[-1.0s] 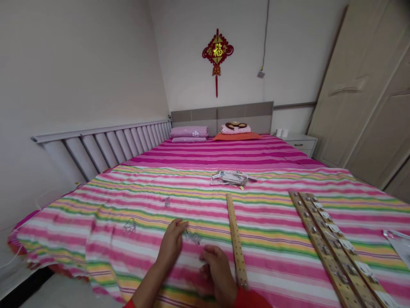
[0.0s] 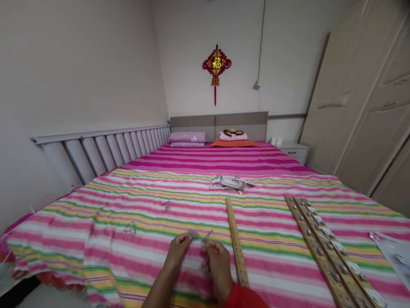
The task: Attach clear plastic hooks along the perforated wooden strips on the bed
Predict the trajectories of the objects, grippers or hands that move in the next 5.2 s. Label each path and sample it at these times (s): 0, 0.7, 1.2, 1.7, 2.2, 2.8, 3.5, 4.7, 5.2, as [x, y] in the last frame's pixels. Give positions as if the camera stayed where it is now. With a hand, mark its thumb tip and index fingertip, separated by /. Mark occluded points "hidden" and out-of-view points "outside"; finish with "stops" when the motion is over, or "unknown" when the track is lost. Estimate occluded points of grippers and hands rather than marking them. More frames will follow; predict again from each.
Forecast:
clear plastic adhesive hook: [207, 238] [234, 246] [244, 249] [246, 259] [242, 246] [248, 244] [240, 248] [239, 254] [239, 257]
left hand: [193, 235]/[193, 235] [189, 241]/[191, 238] [231, 255]/[228, 250] [238, 256]/[239, 256] [237, 253]/[234, 254] [249, 254]/[245, 255] [237, 246]/[235, 245] [234, 252]/[233, 251] [234, 254]/[231, 252]
right hand: [206, 240]/[205, 244] [230, 247]/[228, 249] [240, 251]/[239, 257] [249, 261]/[248, 265] [251, 254]/[249, 265] [256, 244]/[258, 253] [246, 248]/[249, 254] [245, 252]/[248, 256] [243, 252]/[247, 257]

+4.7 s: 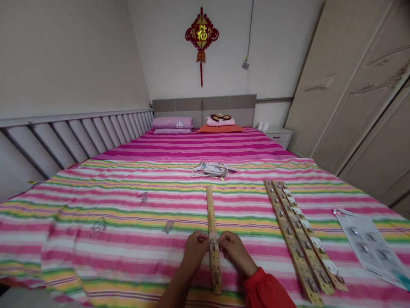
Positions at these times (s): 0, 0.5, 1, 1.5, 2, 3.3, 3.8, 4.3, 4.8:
clear plastic adhesive hook: [168, 226] [168, 226] [168, 226] [165, 230] [191, 227] [215, 250] [219, 229] [212, 221] [212, 222]
left hand: [209, 240]/[208, 239] [209, 241]/[206, 240] [164, 236]/[166, 234] [159, 231]/[161, 231] [191, 236]/[186, 236] [206, 248]/[208, 250] [211, 223]/[211, 225] [211, 218]/[209, 220] [209, 219]/[208, 222]
right hand: [219, 239]/[222, 243] [217, 239]/[222, 243] [222, 233]/[225, 242] [222, 234]/[225, 241] [219, 236]/[220, 242] [221, 251]/[223, 259] [224, 224]/[226, 229] [215, 219]/[217, 223] [215, 220]/[216, 224]

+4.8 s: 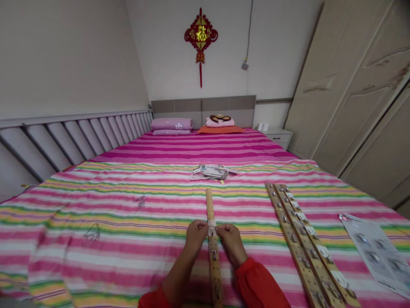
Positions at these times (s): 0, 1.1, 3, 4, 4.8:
clear plastic adhesive hook: [142, 200] [142, 200] [163, 218] [183, 231] [186, 229]
clear plastic adhesive hook: hidden hidden [162, 223] [176, 240] [175, 237]
left hand: [209, 225]/[208, 228] [204, 225]/[202, 228] [161, 224]/[161, 228] [174, 235]/[172, 237] [173, 235]/[174, 231]
right hand: [215, 227]/[217, 230] [217, 225]/[221, 235] [220, 225]/[222, 235] [189, 227]/[188, 231] [193, 224]/[192, 228]

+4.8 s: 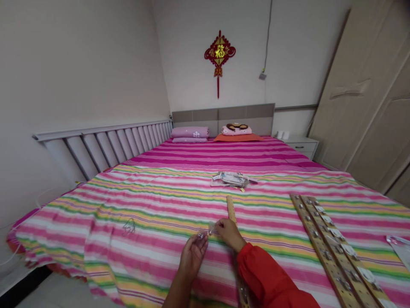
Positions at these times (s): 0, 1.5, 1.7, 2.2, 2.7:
clear plastic adhesive hook: [211, 231] [235, 259] [239, 269] [246, 261] [245, 262]
left hand: [198, 236]/[199, 232] [228, 261]/[227, 234] [234, 257]/[229, 237] [244, 270]/[238, 266] [237, 259]/[232, 264]
right hand: [217, 227]/[217, 231] [239, 249]/[241, 262] [240, 258]/[242, 271] [248, 257]/[249, 266] unknown

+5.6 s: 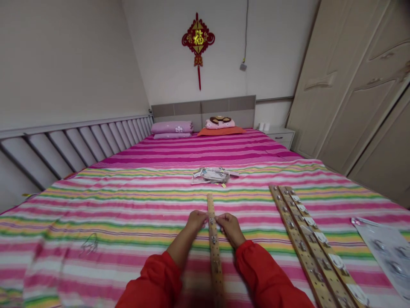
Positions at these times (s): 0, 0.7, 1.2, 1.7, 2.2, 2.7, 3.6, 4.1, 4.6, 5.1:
clear plastic adhesive hook: [178, 253] [178, 253] [176, 256] [195, 279] [202, 307] outside outside [216, 257] [211, 215] [210, 204]
right hand: [216, 216]/[220, 221] [228, 249]/[230, 258] [223, 269]/[226, 279] [213, 284]/[214, 285] [213, 300]/[198, 299] outside/[193, 303] outside [225, 250]/[225, 254] [216, 213]/[217, 216] [214, 204]/[215, 206]

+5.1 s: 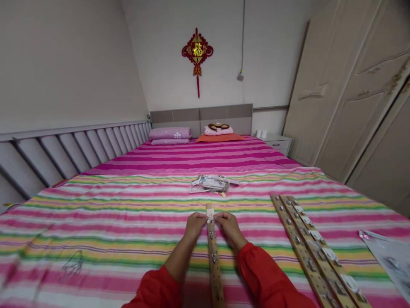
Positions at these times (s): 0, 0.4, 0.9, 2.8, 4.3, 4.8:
white package of hooks: [392, 261] [392, 261] [392, 261] [393, 272] outside outside
left hand: [208, 218]/[207, 218] [208, 218]/[207, 219] [208, 218]/[206, 220] [192, 266]/[188, 256] outside/[225, 279] outside
right hand: [215, 216]/[216, 218] [214, 216]/[216, 219] [214, 217]/[216, 219] outside outside unknown

